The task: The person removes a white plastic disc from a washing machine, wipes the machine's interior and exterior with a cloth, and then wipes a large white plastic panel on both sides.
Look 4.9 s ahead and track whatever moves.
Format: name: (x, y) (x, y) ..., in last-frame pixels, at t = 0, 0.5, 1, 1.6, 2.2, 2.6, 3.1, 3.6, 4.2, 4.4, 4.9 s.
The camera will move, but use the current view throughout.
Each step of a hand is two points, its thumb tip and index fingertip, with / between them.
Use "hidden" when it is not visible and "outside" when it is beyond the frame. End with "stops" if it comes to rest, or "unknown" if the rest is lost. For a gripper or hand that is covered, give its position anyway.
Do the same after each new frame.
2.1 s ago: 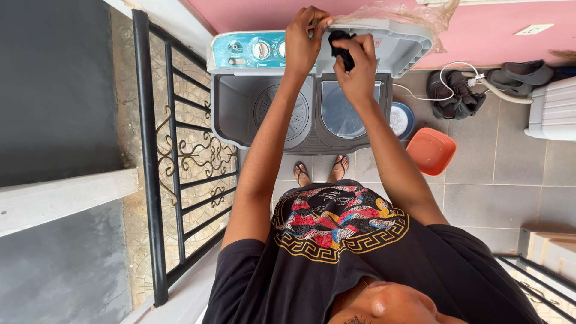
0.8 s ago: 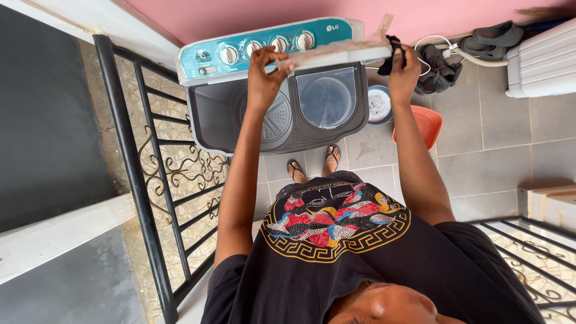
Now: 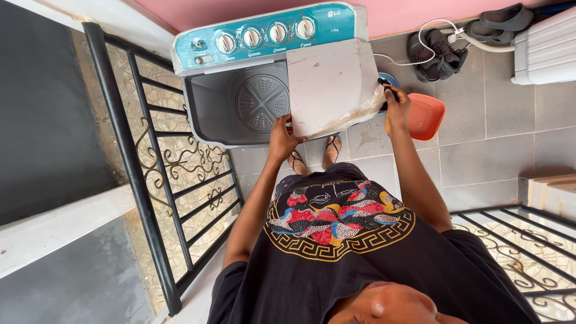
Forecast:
black cloth: (388, 95) (380, 100) (364, 74) (311, 51) (321, 119) (356, 81) (353, 26) (329, 51) (321, 79) (310, 50) (347, 30)
left hand: (306, 141)/(289, 115) (306, 143)/(296, 123) (305, 141)/(292, 115) (307, 139)/(292, 116) (310, 136)/(295, 111) (311, 140)/(308, 109) (303, 137)/(312, 112) (306, 136)/(313, 109) (308, 136)/(314, 111) (307, 138)/(314, 112) (303, 135)/(304, 116)
right hand: (387, 91)/(384, 87) (379, 101)/(378, 94) (351, 86)/(360, 68) (297, 76)/(301, 51) (323, 141)/(315, 124) (338, 101)/(347, 79) (331, 53)/(341, 23) (319, 81)/(322, 51) (320, 102)/(313, 83) (304, 76)/(299, 51) (334, 49)/(337, 25)

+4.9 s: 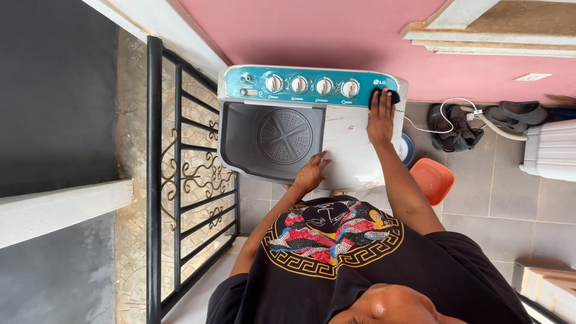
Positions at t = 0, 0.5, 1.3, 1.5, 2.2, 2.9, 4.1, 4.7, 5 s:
black cloth: (384, 97) (329, 68) (234, 61) (255, 58) (286, 84) (305, 80) (332, 83) (342, 91) (382, 98)
left hand: (324, 179)/(329, 161) (263, 133)/(259, 111) (246, 115)/(248, 97) (247, 113)/(247, 92) (264, 88)/(258, 85) (273, 77)/(270, 82) (296, 108)/(297, 85) stops
right hand: (369, 110)/(377, 91) (320, 67)/(323, 70) (237, 83)/(222, 64) (257, 73)/(245, 53) (284, 101)/(277, 87) (311, 89)/(304, 72) (331, 92)/(332, 79) (343, 106)/(340, 87) (375, 115)/(378, 95)

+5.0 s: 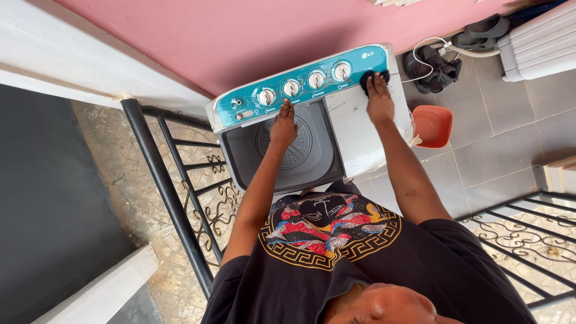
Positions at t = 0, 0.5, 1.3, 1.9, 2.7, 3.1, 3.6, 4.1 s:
black cloth: (373, 80) (355, 96) (398, 116) (417, 114) (395, 169) (371, 187) (347, 192) (272, 208)
left hand: (296, 125)/(290, 104) (298, 125)/(292, 105) (364, 170)/(365, 147) (363, 167)/(369, 146) (368, 157)/(373, 146) (365, 170)/(369, 155) (319, 231)/(316, 221) (270, 268)/(267, 260)
right hand: (373, 98)/(368, 79) (353, 111)/(349, 91) (389, 130)/(394, 111) (409, 125)/(420, 109) (402, 184)/(390, 175) (371, 199)/(362, 193) (343, 204)/(335, 196) (273, 218)/(259, 213)

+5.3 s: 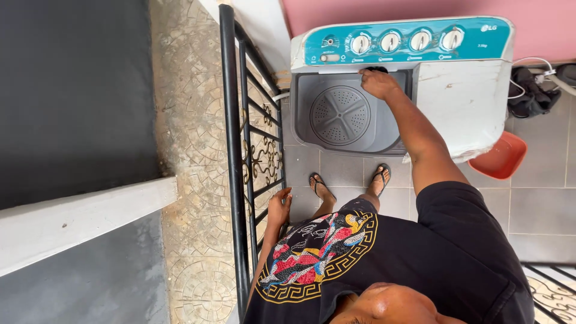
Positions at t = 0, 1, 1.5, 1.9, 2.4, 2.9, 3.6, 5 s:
black cloth: (376, 72) (416, 70) (413, 138) (371, 158) (499, 193) outside outside outside
left hand: (290, 195)/(289, 188) (313, 171)/(311, 164) (326, 174)/(324, 166) (363, 175)/(361, 168) (461, 172)/(460, 166) outside outside outside
right hand: (368, 87)/(366, 85) (407, 80)/(410, 75) (401, 146)/(401, 140) (372, 166)/(367, 161) (505, 194)/(504, 188) outside outside outside

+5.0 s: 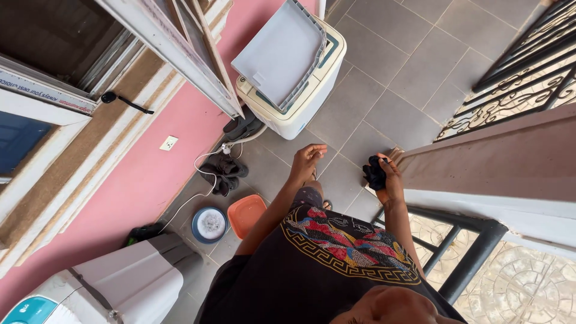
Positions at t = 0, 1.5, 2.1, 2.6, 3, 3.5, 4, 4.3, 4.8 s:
black cloth: (375, 173) (265, 219) (225, 234) (191, 239) (205, 242) (182, 290) outside outside outside
large white plastic panel: (280, 54) (200, 271) (170, 310) outside outside outside outside outside outside
left hand: (321, 152)/(324, 147) (182, 296)/(161, 296) outside outside outside outside outside outside outside
right hand: (382, 162)/(379, 157) (254, 221)/(254, 208) (218, 246)/(215, 233) (192, 249)/(188, 242) (209, 253)/(207, 245) (189, 302)/(188, 292) outside outside outside

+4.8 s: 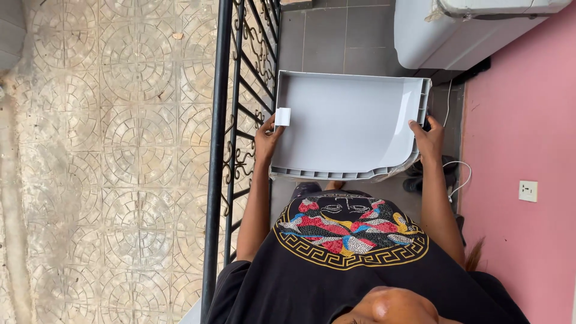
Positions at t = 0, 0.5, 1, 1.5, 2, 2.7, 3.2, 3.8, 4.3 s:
black cloth: (427, 125) (436, 102) (466, 128) (553, 195) (535, 184) (484, 174) (567, 202) (533, 46) (512, 23)
large white plastic panel: (349, 124) (352, 101) (363, 116) (418, 143) (403, 160) (381, 111) (374, 91) (449, 54) (467, 32)
left hand: (283, 127)/(276, 114) (281, 106)/(273, 92) (274, 116)/(263, 94) (287, 121)/(275, 95) (269, 167)/(253, 137) (247, 73)/(241, 38) (250, 41)/(266, 23) (327, 22)/(331, 8) (327, 14)/outside
right hand: (410, 121)/(414, 117) (418, 99)/(423, 94) (446, 123)/(450, 119) (531, 183)/(530, 165) (507, 179)/(504, 163) (468, 157)/(476, 143) (553, 180)/outside (517, 43)/(546, 20) (457, 41)/(530, 12)

